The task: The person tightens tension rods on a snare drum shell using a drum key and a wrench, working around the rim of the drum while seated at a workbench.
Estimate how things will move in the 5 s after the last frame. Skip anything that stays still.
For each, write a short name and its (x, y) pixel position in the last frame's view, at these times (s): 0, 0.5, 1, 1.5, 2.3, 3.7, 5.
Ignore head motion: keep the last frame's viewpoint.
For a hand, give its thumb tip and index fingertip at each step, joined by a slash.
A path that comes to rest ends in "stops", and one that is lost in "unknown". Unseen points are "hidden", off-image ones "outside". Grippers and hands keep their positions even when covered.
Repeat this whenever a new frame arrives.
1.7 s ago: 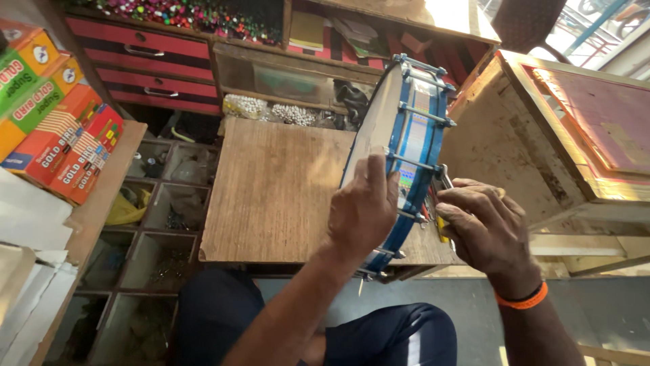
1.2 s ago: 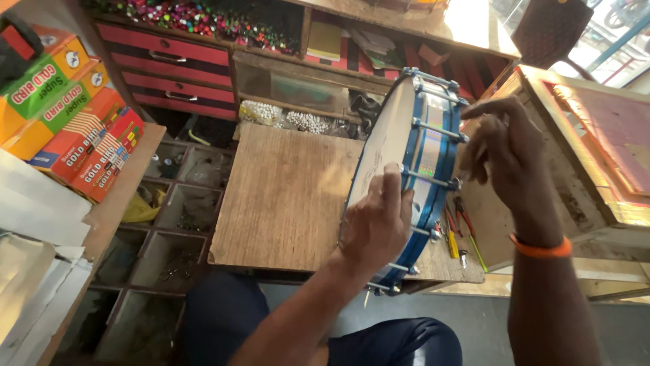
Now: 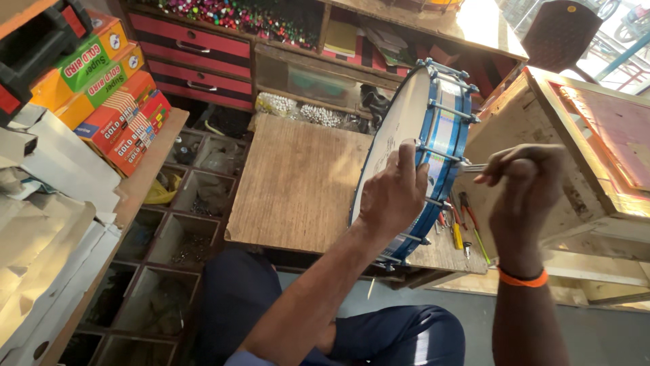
silver open-ended wrench: (487, 168) (472, 172) (506, 173) (509, 174) (486, 171) (485, 152) (493, 169)
left hand: (426, 166)/(412, 148) (425, 167)/(410, 150) (424, 166)/(408, 149) (425, 163)/(409, 144) (423, 164)/(408, 144) (421, 186)/(405, 159) (427, 166)/(407, 143)
right hand: (523, 160)/(513, 163) (475, 161)/(479, 171) (568, 180)/(544, 178) (578, 186)/(545, 188) (499, 180)/(497, 186) (512, 104)/(491, 105) (516, 176)/(513, 181)

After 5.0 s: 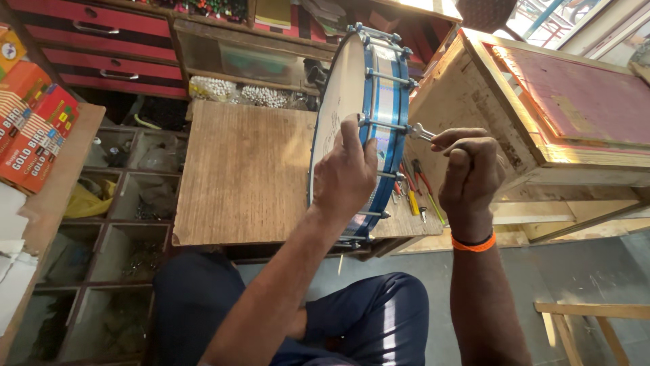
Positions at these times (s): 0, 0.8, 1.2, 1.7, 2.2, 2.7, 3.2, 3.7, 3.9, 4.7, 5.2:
silver open-ended wrench: (437, 139) (411, 154) (413, 146) (428, 140) (427, 102) (465, 142) (440, 139) (421, 149) (419, 149) (422, 137) (431, 107)
left hand: (375, 141)/(354, 119) (375, 140)/(353, 117) (378, 139)/(360, 117) (377, 159)/(359, 132) (381, 147)/(361, 123) (376, 141)/(356, 120) (377, 135)/(358, 112) (376, 133)/(360, 113) (378, 132)/(361, 113) (371, 148)/(354, 118) (373, 142)/(352, 120)
right hand: (457, 144)/(455, 149) (384, 186)/(395, 188) (378, 161)/(393, 170) (466, 98)/(445, 116) (446, 52)/(441, 55) (506, 130)/(505, 132) (442, 139)/(448, 142) (404, 172)/(413, 172) (398, 180)/(403, 180) (451, 118)/(434, 122) (436, 67)/(430, 82)

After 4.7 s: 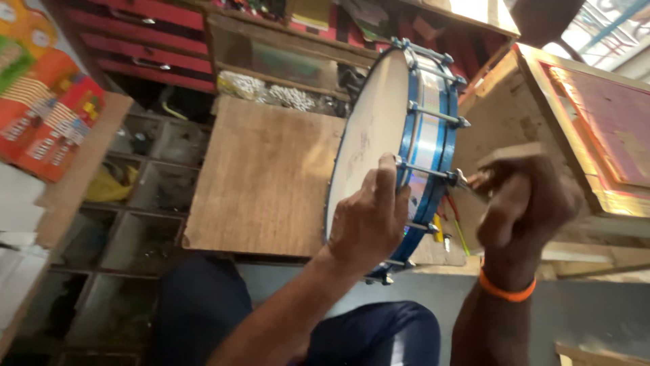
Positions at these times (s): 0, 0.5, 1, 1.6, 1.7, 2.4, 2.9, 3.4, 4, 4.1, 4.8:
blue snare drum: (394, 160) (403, 169) (405, 186) (410, 174) (405, 174) (407, 171) (408, 175) (408, 172) (405, 167) (405, 167) (401, 175)
silver open-ended wrench: (477, 187) (494, 153) (480, 235) (419, 265) (416, 262) (413, 266) (454, 249) (492, 214) (482, 199) (485, 183) (515, 218)
left hand: (409, 188)/(392, 151) (412, 181)/(389, 152) (405, 186)/(380, 161) (416, 125)/(410, 107) (404, 112)/(404, 100) (383, 172)/(392, 151) (408, 182)/(388, 169) (406, 186)/(390, 170) (407, 185)/(392, 162) (408, 185)/(394, 162) (408, 182)/(389, 165)
right hand: (520, 171)/(494, 169) (509, 108)/(496, 121) (497, 232)/(488, 218) (405, 245)/(404, 226) (404, 244)/(404, 227) (411, 237)/(412, 231) (466, 233)/(468, 217) (507, 219)/(519, 220) (503, 185)/(498, 187) (529, 149)/(518, 154) (556, 233)/(550, 235)

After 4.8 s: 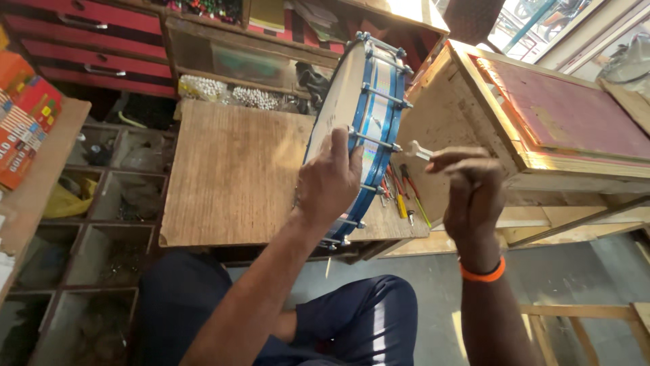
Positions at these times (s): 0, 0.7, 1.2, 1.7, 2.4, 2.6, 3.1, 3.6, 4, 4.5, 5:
blue snare drum: (355, 140) (355, 131) (356, 127) (355, 136) (355, 128) (357, 128) (355, 131) (354, 136) (357, 133) (354, 134) (350, 136)
silver open-ended wrench: (437, 159) (399, 173) (418, 128) (441, 156) (402, 165) (408, 160) (419, 115) (450, 168) (421, 157) (402, 155) (404, 166)
left hand: (361, 146)/(346, 132) (359, 148)/(346, 131) (360, 157)/(346, 133) (361, 149)/(347, 133) (360, 146)/(345, 118) (361, 148)/(346, 117) (362, 146)/(346, 123) (363, 145)/(348, 121) (362, 141)/(348, 117) (360, 139)/(346, 115) (353, 170)/(342, 131)
right hand: (463, 165)/(460, 167) (379, 207)/(390, 204) (441, 86)/(433, 93) (471, 164)/(466, 164) (383, 200)/(395, 196) (402, 180)/(409, 184) (442, 71)/(434, 84) (472, 177)/(473, 175) (425, 172)/(430, 175) (381, 188)/(392, 187) (397, 197)/(409, 186)

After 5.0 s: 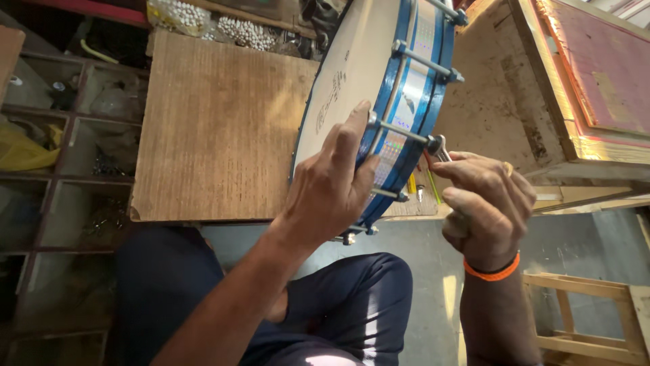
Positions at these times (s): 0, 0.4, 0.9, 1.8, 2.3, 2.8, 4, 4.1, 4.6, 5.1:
blue snare drum: (374, 110) (387, 112) (384, 121) (390, 121) (395, 115) (397, 112) (387, 108) (387, 108) (388, 105) (385, 114)
silver open-ended wrench: (449, 165) (448, 172) (364, 255) (387, 235) (390, 234) (378, 232) (475, 147) (466, 146) (449, 142) (472, 76)
left hand: (373, 156)/(364, 102) (367, 161)/(358, 114) (374, 147)/(363, 102) (391, 45)/(404, 14) (364, 96)/(372, 77) (385, 103)/(374, 75) (391, 119)/(377, 81) (392, 119)/(378, 80) (392, 118)/(378, 76) (388, 121)/(375, 88)
right hand: (433, 208)/(451, 192) (425, 183)/(434, 184) (367, 236)/(369, 218) (389, 198)/(379, 185) (394, 190)/(381, 190) (381, 191)/(371, 191) (473, 154)/(484, 160) (455, 164)/(461, 167) (423, 172)/(427, 181) outside/(489, 18)

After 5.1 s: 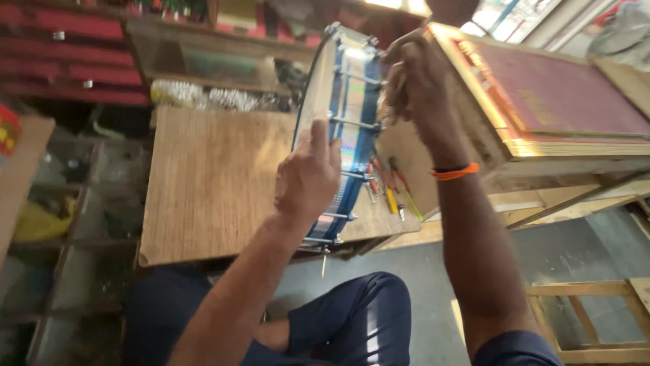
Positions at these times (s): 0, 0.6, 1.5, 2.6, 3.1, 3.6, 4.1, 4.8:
blue snare drum: (337, 136) (334, 135) (335, 130) (336, 123) (334, 143) stops
silver open-ended wrench: (392, 100) (430, 144) (384, 148) (409, 120) (401, 109) (415, 152) (413, 140) (413, 146)
left hand: (341, 141)/(326, 118) (342, 137)/(325, 117) (340, 136)/(324, 108) (345, 162)/(329, 121) (347, 153)/(331, 121) (344, 142)/(328, 110) (344, 143)/(330, 111) (346, 152)/(332, 114)
right hand: (414, 45)/(394, 60) (449, 131)/(456, 129) (365, 178)/(366, 178) (434, 47)/(417, 88) (413, 72)/(408, 74) (448, 161)/(449, 162) (421, 147)/(428, 150) (446, 123)/(438, 115)

